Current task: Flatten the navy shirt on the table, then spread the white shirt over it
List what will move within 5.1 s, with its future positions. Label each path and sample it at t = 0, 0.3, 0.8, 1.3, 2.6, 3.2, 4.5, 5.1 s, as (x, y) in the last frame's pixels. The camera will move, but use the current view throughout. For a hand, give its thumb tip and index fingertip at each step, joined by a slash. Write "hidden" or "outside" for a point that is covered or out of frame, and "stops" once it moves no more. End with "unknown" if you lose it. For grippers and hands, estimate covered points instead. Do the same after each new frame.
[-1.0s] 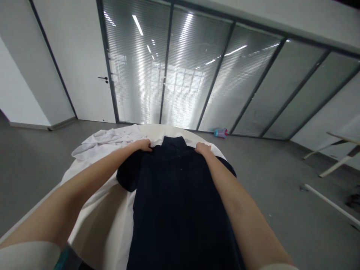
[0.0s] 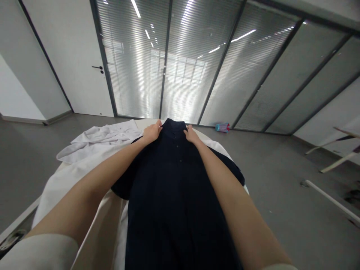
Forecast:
navy short-sleeved shirt: (175, 191) (173, 194) (172, 188) (172, 193) (186, 198) outside hidden outside
left hand: (162, 129)/(160, 127) (152, 142)/(147, 141) (116, 146)/(114, 134) (132, 151)/(133, 143) (163, 176)/(165, 164) outside unknown
right hand: (185, 131)/(185, 130) (183, 137)/(185, 136) (182, 133)/(184, 130) (185, 134)/(188, 132) (226, 146)/(226, 142) (230, 183)/(229, 186) outside (268, 257)/(258, 234)

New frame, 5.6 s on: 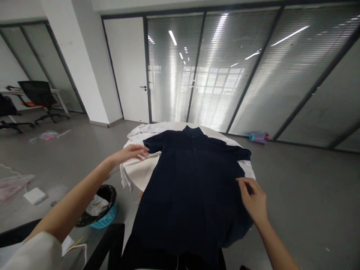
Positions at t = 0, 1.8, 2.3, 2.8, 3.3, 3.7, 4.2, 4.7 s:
white shirt: (143, 133) (195, 166) (195, 168) (196, 175) (185, 168) (174, 166) (167, 156) (165, 166)
left hand: (145, 151)/(149, 151) (193, 156)/(198, 149) (196, 153)/(200, 149) (175, 147)/(172, 147) (165, 124)/(164, 126) (152, 135)/(152, 135) (140, 115)/(143, 111) (151, 134)/(147, 132)
right hand: (240, 180)/(236, 181) (239, 180)/(226, 182) (235, 200)/(223, 206) (259, 197)/(249, 197) (242, 267)/(216, 222) (197, 176)/(197, 158) (178, 154)/(173, 137) (185, 172)/(184, 171)

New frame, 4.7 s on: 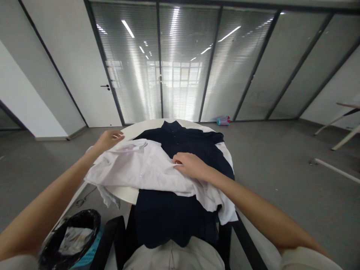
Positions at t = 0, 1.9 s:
white shirt: (151, 169) (144, 177)
left hand: (127, 138)/(122, 137) (130, 148)/(130, 147)
right hand: (174, 169)/(172, 169) (174, 176)/(171, 158)

